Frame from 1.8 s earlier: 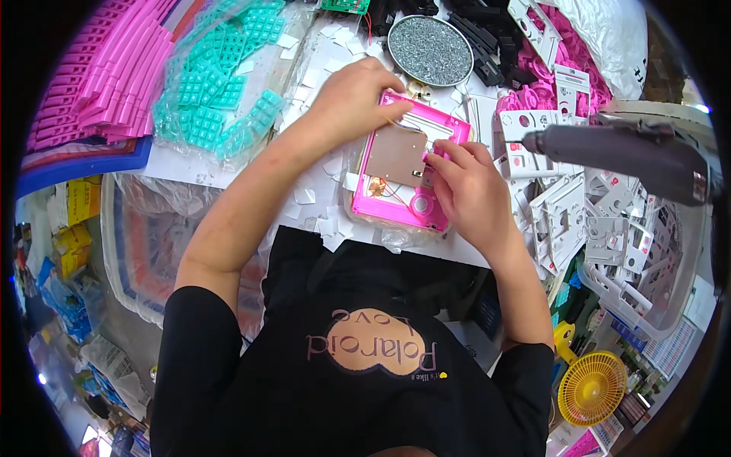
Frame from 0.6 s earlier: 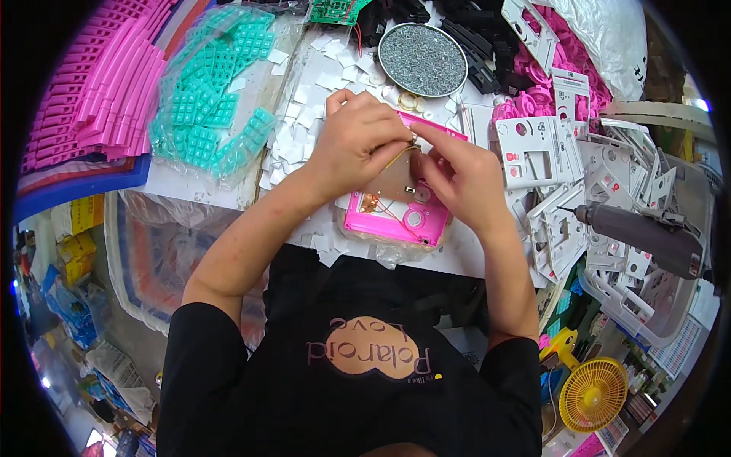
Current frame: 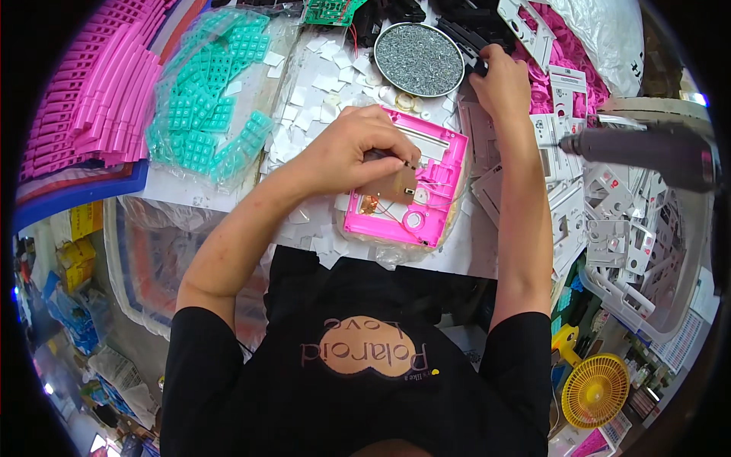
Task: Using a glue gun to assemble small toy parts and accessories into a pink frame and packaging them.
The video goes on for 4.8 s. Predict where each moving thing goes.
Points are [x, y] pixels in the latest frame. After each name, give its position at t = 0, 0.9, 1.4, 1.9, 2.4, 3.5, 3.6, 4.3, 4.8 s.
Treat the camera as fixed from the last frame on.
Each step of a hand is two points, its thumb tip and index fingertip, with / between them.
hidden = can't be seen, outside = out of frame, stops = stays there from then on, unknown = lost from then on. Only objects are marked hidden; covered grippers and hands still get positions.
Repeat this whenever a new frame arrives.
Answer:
black plastic module: [466, 48] [408, 169] [409, 174] [412, 177] [431, 158] [411, 161] [409, 168] [409, 176] [410, 178]
left hand: [396, 167]/[401, 160] [383, 155]/[388, 145] [393, 151]/[392, 142] [393, 152]/[391, 145] [369, 164]/[364, 161] [358, 136]/[362, 131] [360, 128]/[364, 125] [395, 151]/[393, 146] [392, 157]/[393, 149]
right hand: [477, 73]/[485, 54] [424, 192]/[432, 149] [425, 194]/[429, 153] [429, 198]/[434, 159] [433, 183]/[453, 151] [423, 181]/[438, 148] [423, 187]/[433, 153] [426, 192]/[429, 158] [425, 192]/[431, 160]

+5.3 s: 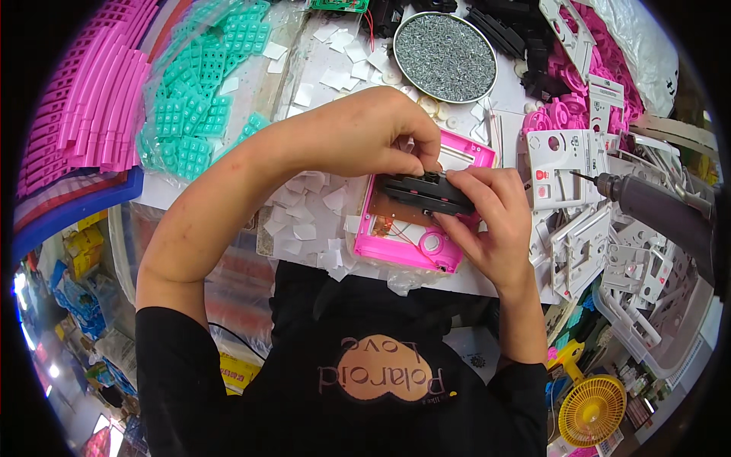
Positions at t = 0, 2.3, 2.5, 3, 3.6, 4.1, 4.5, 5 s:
dark gray electric screwdriver: [667, 215] [667, 215] [667, 215] [667, 215] [667, 215] [667, 215] [667, 215] [642, 228]
left hand: [415, 173]/[420, 164] [419, 167]/[421, 156] [413, 171]/[417, 160] [414, 177]/[406, 172] [417, 174]/[414, 167] [439, 134]/[431, 129] [432, 65]/[432, 64] [474, 119]/[473, 110]
right hand: [447, 211]/[454, 175] [448, 213]/[448, 169] [450, 217]/[440, 177] [449, 214]/[437, 185] [452, 217]/[435, 186] [448, 216]/[455, 163] [501, 322]/[524, 290] [622, 259]/[619, 170]

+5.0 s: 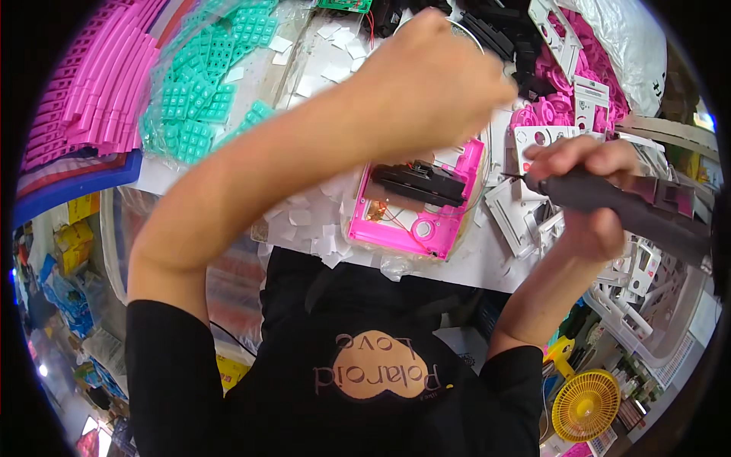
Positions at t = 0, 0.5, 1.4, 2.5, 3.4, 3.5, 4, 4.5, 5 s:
black plastic module: [419, 183] [419, 183] [423, 185] [435, 190] [440, 144] [436, 143] [438, 139] [445, 144] [445, 144]
dark gray electric screwdriver: [628, 210] [610, 302] [585, 259] [591, 242] [686, 208] [686, 208] [686, 208] [627, 227] [641, 211]
left hand: [469, 113]/[468, 105] [425, 206]/[437, 198] [404, 208]/[415, 171] [412, 207]/[423, 172] [405, 180]/[417, 130] [404, 179]/[417, 129] [412, 184]/[426, 136] [434, 61]/[438, 60] [489, 150]/[465, 142]
right hand: [610, 228]/[602, 149] [579, 349]/[599, 281] [508, 253]/[529, 181] [521, 280]/[549, 125] [460, 142]/[463, 136] [459, 136]/[468, 121] [456, 162]/[450, 129] [591, 323]/[616, 166] [603, 184]/[636, 122]

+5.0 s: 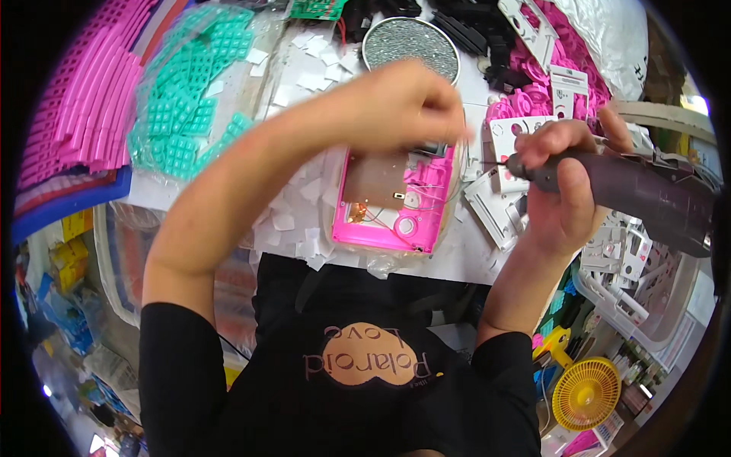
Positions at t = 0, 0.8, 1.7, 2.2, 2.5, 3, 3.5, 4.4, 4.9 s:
pink toy frame with brown circuit board: [395, 186] [395, 186] [395, 186] [205, 293] [172, 283] [179, 279] [190, 271] stops
black plastic module: [427, 149] [434, 144] [434, 146] [168, 254] [158, 285] hidden hidden hidden hidden
dark gray electric screwdriver: [619, 190] [607, 223] [556, 112] [630, 229] stops
small round pink knob: hidden hidden hidden hidden hidden hidden [456, 215] [414, 195] [410, 198]
left hand: [458, 143]/[434, 138] [421, 162]/[435, 142] [413, 152]/[433, 128] [171, 281]/[172, 222] [160, 286]/[160, 289] [228, 278]/[216, 271] [431, 234]/[424, 224] [387, 261]/[403, 218] [218, 45]/[217, 42]
right hand: [568, 164]/[603, 99] [558, 204]/[596, 139] [455, 99]/[476, 71] [568, 87]/[557, 73] [528, 82]/[524, 71] [509, 94]/[524, 89] [468, 213]/[471, 186] [412, 246]/[419, 211] [411, 247]/[417, 211]

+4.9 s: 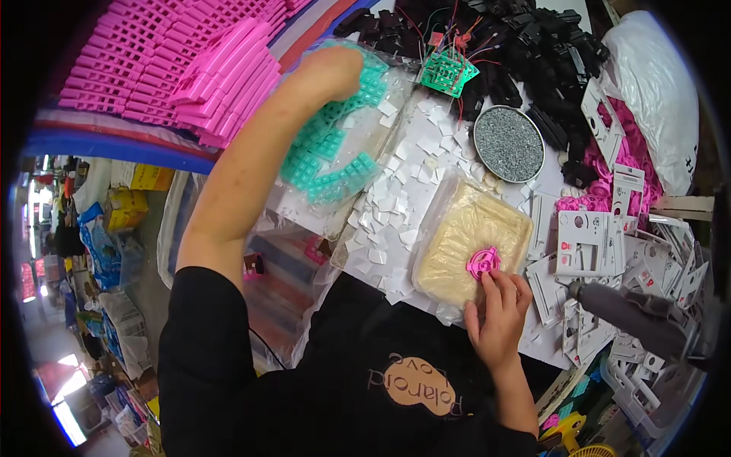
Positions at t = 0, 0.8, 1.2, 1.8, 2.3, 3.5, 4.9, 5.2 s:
green and brown circuit board with wires: [447, 73] [447, 73] [456, 65] [449, 78] [462, 74] stops
pink toy frame with keypad grid: hidden hidden hidden hidden hidden [435, 288] [466, 257] [456, 255]
white printed faceplate: [585, 243] [585, 243] [585, 243] [585, 243] [585, 243] [585, 243] [434, 256] [426, 262]
left hand: [353, 83]/[350, 79] [394, 48]/[393, 40] [438, 72]/[421, 79] [424, 71]/[414, 69] [350, 36]/[335, 37] [408, 271]/[421, 242] [409, 260]/[401, 186] [399, 258]/[392, 180]
right hand: [473, 305]/[487, 276] [471, 303]/[487, 275] [472, 305]/[486, 276] [490, 291]/[498, 273] [485, 296]/[491, 283] [470, 305]/[460, 286] [495, 274]/[495, 236] [486, 280]/[487, 237]

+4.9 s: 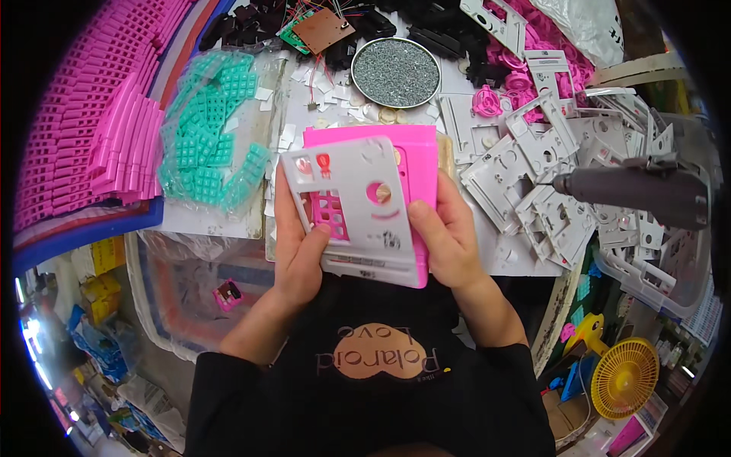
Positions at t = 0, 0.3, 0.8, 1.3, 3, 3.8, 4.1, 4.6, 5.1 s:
pink toy frame with keypad grid: [377, 200] [364, 201] [364, 205] [353, 208] [346, 195] [374, 190] [374, 215] [408, 187] [400, 186]
white printed faceplate: [352, 213] [343, 222] [343, 227] [336, 228] [336, 209] [363, 208] [371, 242] [399, 177] [398, 185]
left hand: [323, 227]/[289, 159] [314, 229]/[279, 158] [317, 225]/[284, 163] [315, 224]/[283, 164] [265, 148]/[293, 159] [303, 199]/[320, 204] [311, 219]/[312, 209] [231, 115]/[286, 82] [362, 213]/[366, 162]
right hand: [409, 204]/[398, 165] [397, 214]/[386, 169] [379, 229]/[383, 176] [364, 242]/[370, 182] [382, 276]/[378, 212] [406, 235]/[400, 191] [403, 230]/[410, 192] [438, 242]/[446, 233] [435, 239]/[435, 200]

